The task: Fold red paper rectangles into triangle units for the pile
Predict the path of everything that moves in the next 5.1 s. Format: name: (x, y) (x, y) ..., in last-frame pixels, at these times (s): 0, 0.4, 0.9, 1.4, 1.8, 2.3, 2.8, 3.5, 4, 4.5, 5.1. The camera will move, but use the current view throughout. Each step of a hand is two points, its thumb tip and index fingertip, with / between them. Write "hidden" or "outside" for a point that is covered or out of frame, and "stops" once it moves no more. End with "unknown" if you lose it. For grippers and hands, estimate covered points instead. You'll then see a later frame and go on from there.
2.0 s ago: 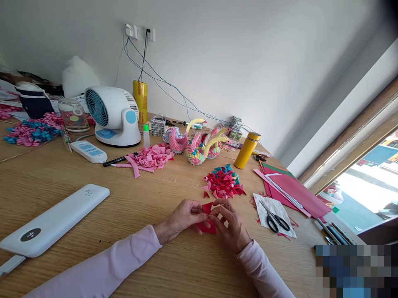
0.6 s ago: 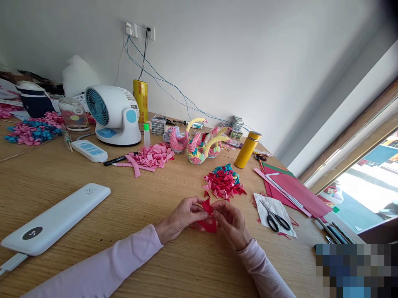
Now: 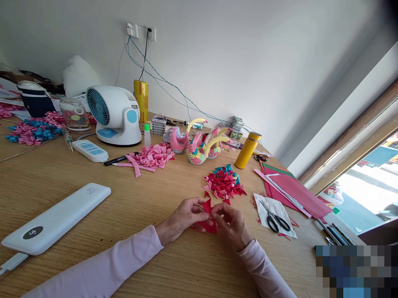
left hand: (213, 215)/(211, 207) (214, 216)/(211, 209) (216, 216)/(211, 208) (214, 212)/(211, 212) (213, 209)/(210, 208) (208, 209)/(210, 210) (207, 212)/(210, 212) (208, 210)/(210, 212) (208, 212)/(212, 214) (214, 212)/(210, 212) (212, 212)/(211, 213)
right hand: (212, 214)/(212, 216) (211, 214)/(212, 218) (211, 213)/(215, 208) (214, 209)/(215, 202) (212, 207)/(210, 208) (209, 210)/(209, 212) (210, 211)/(209, 210) (210, 210)/(210, 211) (210, 211)/(212, 211) (212, 210)/(213, 211) (211, 211)/(210, 215)

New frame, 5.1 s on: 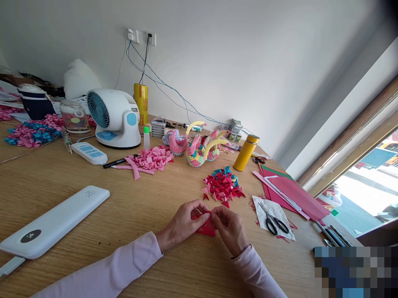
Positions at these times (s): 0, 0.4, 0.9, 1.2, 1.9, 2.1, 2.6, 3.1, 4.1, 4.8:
left hand: (211, 215)/(210, 215) (213, 216)/(210, 214) (210, 217)/(209, 209) (211, 212)/(209, 211) (210, 212)/(210, 215) (211, 211)/(210, 215) (212, 214)/(211, 214) (214, 217)/(212, 220) (214, 217)/(213, 223) (212, 213)/(211, 216)

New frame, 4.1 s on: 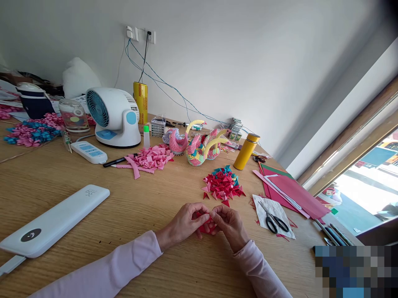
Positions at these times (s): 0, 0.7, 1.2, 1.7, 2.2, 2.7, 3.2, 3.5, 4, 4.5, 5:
left hand: (214, 216)/(213, 222) (212, 212)/(211, 215) (210, 210)/(210, 217) (210, 214)/(209, 215) (212, 213)/(205, 206) (210, 212)/(208, 210) (210, 211)/(209, 211) (211, 212)/(210, 212) stops
right hand: (211, 212)/(211, 217) (209, 213)/(209, 217) (210, 213)/(210, 218) (209, 213)/(210, 216) (210, 211)/(209, 213) (212, 213)/(212, 213) (212, 214)/(211, 213) (212, 214)/(211, 214) (211, 213)/(210, 216) (213, 212)/(212, 211) (213, 211)/(214, 208)

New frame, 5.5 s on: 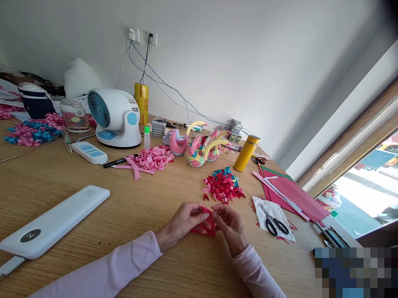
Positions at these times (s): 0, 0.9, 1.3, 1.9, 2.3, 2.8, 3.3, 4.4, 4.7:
right hand: (213, 213)/(212, 210) (211, 214)/(209, 216) (212, 214)/(208, 217) (210, 216)/(208, 217) (210, 212)/(210, 218) (210, 212)/(210, 219) (210, 211)/(210, 214) (211, 212)/(206, 216) (208, 213)/(205, 217)

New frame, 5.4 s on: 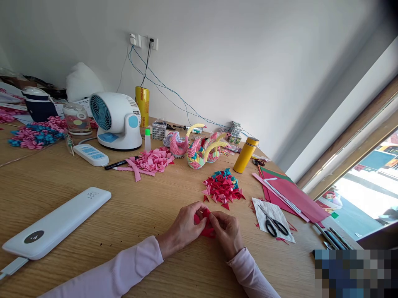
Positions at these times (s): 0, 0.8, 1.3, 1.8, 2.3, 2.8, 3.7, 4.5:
left hand: (207, 218)/(210, 214) (206, 217)/(211, 213) (209, 215)/(211, 215) (203, 220)/(211, 217) (205, 216)/(211, 217) (209, 218)/(215, 218) (211, 218)/(216, 220) (207, 216)/(206, 214)

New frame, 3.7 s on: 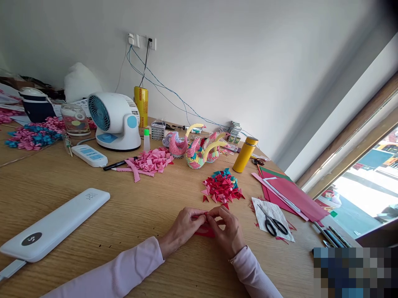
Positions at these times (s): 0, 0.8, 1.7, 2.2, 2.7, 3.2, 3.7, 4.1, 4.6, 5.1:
left hand: (211, 218)/(216, 220) (207, 215)/(205, 214) (214, 217)/(207, 215) (214, 216)/(211, 213) (214, 216)/(211, 215) (214, 214)/(213, 217) (211, 214)/(212, 218) (211, 215)/(212, 216) (212, 210)/(209, 211) (213, 210)/(210, 212)
right hand: (210, 217)/(207, 219) (211, 216)/(209, 215) (214, 213)/(214, 212) (215, 212)/(214, 213) (213, 217)/(212, 208) (215, 217)/(210, 207) (214, 222)/(213, 201) (213, 215)/(211, 201) (212, 211)/(209, 209) (213, 211)/(209, 210)

